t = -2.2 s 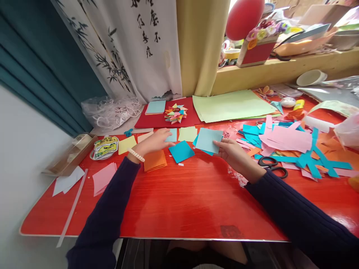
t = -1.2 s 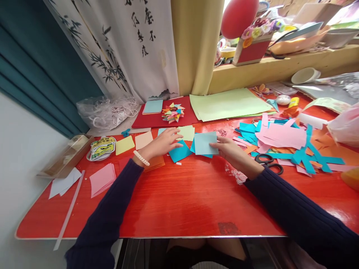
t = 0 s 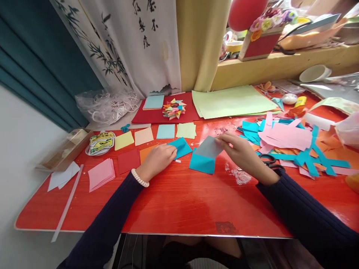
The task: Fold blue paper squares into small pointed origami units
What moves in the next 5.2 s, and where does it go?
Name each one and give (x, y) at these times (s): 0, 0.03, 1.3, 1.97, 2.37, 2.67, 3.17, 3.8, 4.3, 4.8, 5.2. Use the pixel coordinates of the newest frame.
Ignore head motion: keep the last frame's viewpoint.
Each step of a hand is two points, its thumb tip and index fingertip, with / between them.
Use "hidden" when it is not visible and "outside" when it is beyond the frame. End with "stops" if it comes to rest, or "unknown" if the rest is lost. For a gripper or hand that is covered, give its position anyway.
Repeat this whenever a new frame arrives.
light blue paper squares: (209, 148) (211, 145) (222, 135) (203, 152) (204, 152) (203, 152) (205, 153) (205, 152) (205, 154) (209, 153) (217, 142)
left hand: (176, 149)/(177, 150) (177, 150)/(179, 148) (185, 152)/(185, 149) (171, 134)/(170, 128) (169, 130)/(168, 128) (197, 142)/(193, 141) (190, 143)/(189, 138) (171, 128)/(170, 129) (168, 130)/(167, 133) (203, 155)/(201, 144) (182, 156)/(179, 152)
right hand: (219, 140)/(214, 145) (222, 137)/(217, 142) (227, 131)/(224, 135) (210, 146)/(205, 144) (210, 147)/(205, 146) (211, 143)/(205, 148) (209, 149)/(206, 148) (211, 149)/(211, 151) (210, 150)/(211, 153) (208, 149)/(207, 151) (220, 140)/(222, 142)

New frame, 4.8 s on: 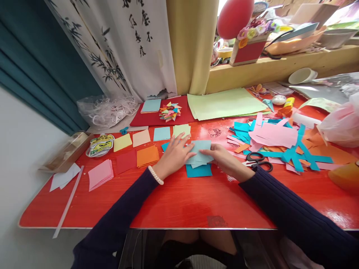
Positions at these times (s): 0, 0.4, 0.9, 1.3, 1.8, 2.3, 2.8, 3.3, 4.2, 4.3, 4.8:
light blue paper squares: (201, 152) (209, 141) (201, 154) (204, 166) (212, 147) (206, 156) (202, 163) (203, 167) (205, 146) stops
teal paper squares: (199, 170) (199, 170) (199, 170) (199, 170) (199, 170) (199, 170) (199, 170) (200, 152) (200, 141) (199, 142) (205, 138)
single teal paper square: hidden (177, 147) (179, 134) (198, 155) (207, 135) (200, 143) (197, 151) hidden hidden hidden (206, 145)
left hand: (195, 154)/(194, 144) (176, 155)/(175, 153) (179, 150)/(179, 148) (187, 150)/(187, 152) (162, 135)/(164, 138) (200, 157)/(201, 150) (187, 165)/(186, 149) (190, 171)/(195, 158) (197, 150)/(195, 139) (199, 151)/(196, 139) (197, 152)/(200, 137)
right hand: (200, 148)/(199, 151) (211, 139)/(213, 141) (203, 145)/(204, 153) (201, 153)/(200, 155) (213, 137)/(212, 137) (204, 144)/(203, 149) (205, 160)/(206, 142) (204, 167)/(207, 159) (205, 154)/(216, 132) (205, 153)/(217, 131) (205, 154)/(212, 132)

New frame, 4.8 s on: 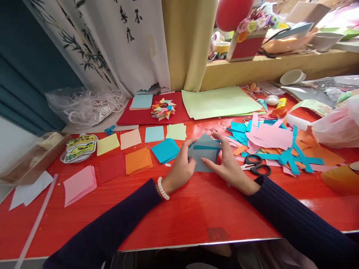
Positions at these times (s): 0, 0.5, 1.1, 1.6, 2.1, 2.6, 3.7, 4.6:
light blue paper squares: (204, 153) (207, 149) (205, 153) (206, 151) (205, 152) (203, 151) (202, 151) (207, 146)
teal paper squares: (213, 149) (219, 143) (207, 154) (207, 144) (209, 146) hidden hidden (195, 138)
left hand: (195, 157)/(199, 140) (199, 156)/(200, 141) (200, 156)/(199, 140) (202, 158)/(198, 139) (199, 159)/(199, 146) (198, 156)/(196, 150) (198, 158)/(197, 151) (195, 148)/(197, 148)
right hand: (204, 159)/(212, 134) (207, 159)/(217, 143) (211, 154)/(219, 135) (209, 155)/(216, 135) (208, 156)/(210, 145) (207, 160)/(211, 139) (209, 156)/(204, 151) (214, 146)/(209, 142)

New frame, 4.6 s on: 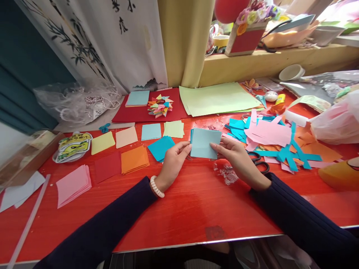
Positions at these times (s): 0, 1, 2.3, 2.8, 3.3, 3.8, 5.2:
light blue paper squares: (205, 143) (198, 158) (196, 157) (210, 140) (195, 156) (195, 152) (180, 147)
teal paper squares: (192, 136) (196, 186) stops
single teal paper square: hidden hidden hidden (198, 134) (183, 151) (186, 152) (230, 141)
left hand: (193, 146)/(195, 146) (185, 158)/(186, 167) (185, 157)/(173, 166) (193, 174)/(183, 171) (184, 158)/(183, 158) (182, 155)/(178, 159) (171, 149)/(175, 146)
right hand: (213, 144)/(207, 140) (206, 156)/(197, 149) (203, 156)/(196, 151) (218, 143)/(216, 145) (205, 154)/(202, 155) (209, 150)/(202, 143) (217, 141)/(219, 143)

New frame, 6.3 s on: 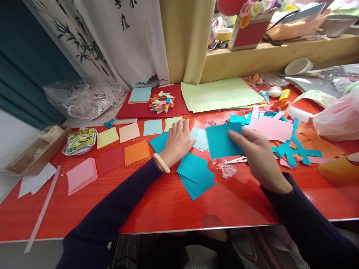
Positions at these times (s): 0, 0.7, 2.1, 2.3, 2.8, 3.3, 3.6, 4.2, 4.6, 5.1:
light blue paper squares: (200, 138) (202, 139) (202, 139) (202, 139) (206, 138) (206, 133) (205, 130) (216, 121) (216, 130) (219, 131)
teal paper squares: (195, 175) (197, 187) (196, 179) (187, 174) stops
left hand: (195, 141)/(194, 129) (195, 184)/(201, 161) (188, 180)/(197, 163) (184, 168)/(188, 152) (205, 137)/(195, 132) (206, 133)/(205, 127) (206, 131)/(205, 126) (216, 130)/(213, 111) (214, 130)/(214, 114) (213, 134)/(226, 120)
right hand: (227, 138)/(232, 147) (198, 190)/(210, 159) (212, 180)/(217, 158) (222, 150)/(218, 147) (206, 153)/(204, 150) (210, 146)/(207, 137) (221, 133)/(219, 124) (226, 130)/(228, 118) (220, 133)/(223, 119) (218, 138)/(225, 113)

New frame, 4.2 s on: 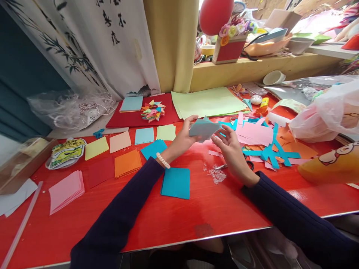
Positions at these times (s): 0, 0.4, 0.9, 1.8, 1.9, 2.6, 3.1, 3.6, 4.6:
light blue paper squares: (204, 129) (204, 137) (207, 138) (202, 140) (202, 141) (201, 143) (203, 144) (196, 148) (191, 152)
left hand: (204, 137)/(201, 120) (203, 138)/(202, 123) (201, 141)/(212, 128) (200, 145)/(203, 137) (199, 146)/(201, 136) (190, 142)/(202, 140) (195, 145)/(205, 140) (191, 144)/(197, 141) (174, 196)/(172, 174)
right hand: (214, 138)/(215, 126) (208, 140)/(210, 126) (207, 145)/(211, 122) (209, 144)/(206, 128) (210, 144)/(205, 130) (209, 145)/(204, 132) (209, 147)/(206, 132) (206, 149)/(202, 137) (181, 188)/(179, 167)

